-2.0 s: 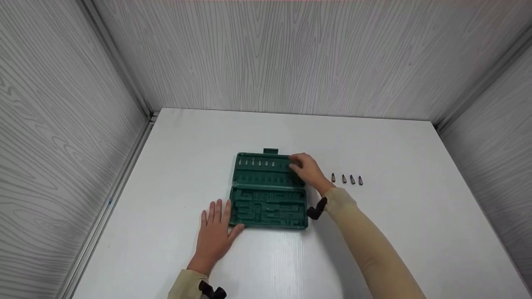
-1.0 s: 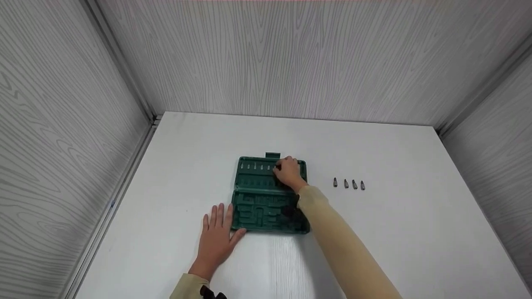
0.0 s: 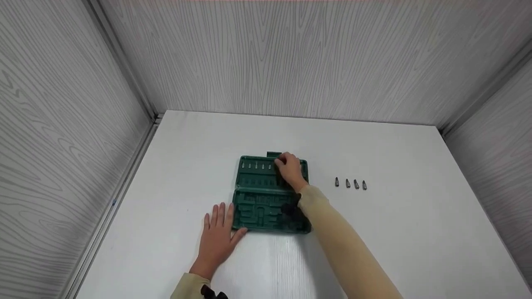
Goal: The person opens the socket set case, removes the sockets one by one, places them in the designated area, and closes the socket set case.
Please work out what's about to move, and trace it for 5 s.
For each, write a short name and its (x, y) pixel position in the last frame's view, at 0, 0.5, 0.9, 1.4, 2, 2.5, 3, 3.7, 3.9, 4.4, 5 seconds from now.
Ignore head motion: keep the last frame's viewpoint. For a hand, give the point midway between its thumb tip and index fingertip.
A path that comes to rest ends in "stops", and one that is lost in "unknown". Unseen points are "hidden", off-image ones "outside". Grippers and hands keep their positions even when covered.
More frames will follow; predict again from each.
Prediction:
small metal bit socket: (278, 159) (295, 159) (315, 160) (349, 172) (376, 183) (376, 185) (374, 185) (371, 185) stops
right hand: (274, 156) (289, 157) (309, 158) (342, 168) (372, 180) (370, 182) (371, 182) (361, 172) (344, 170) (304, 165) (275, 164)

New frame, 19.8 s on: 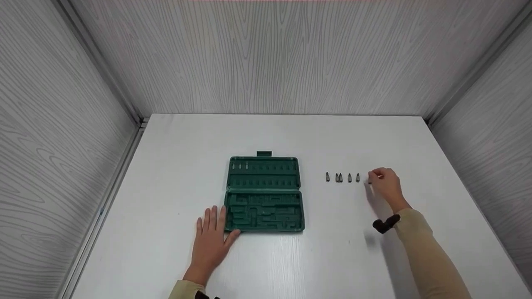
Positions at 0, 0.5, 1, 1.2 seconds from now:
right hand: (366, 169) (336, 170) (304, 173) (291, 173)

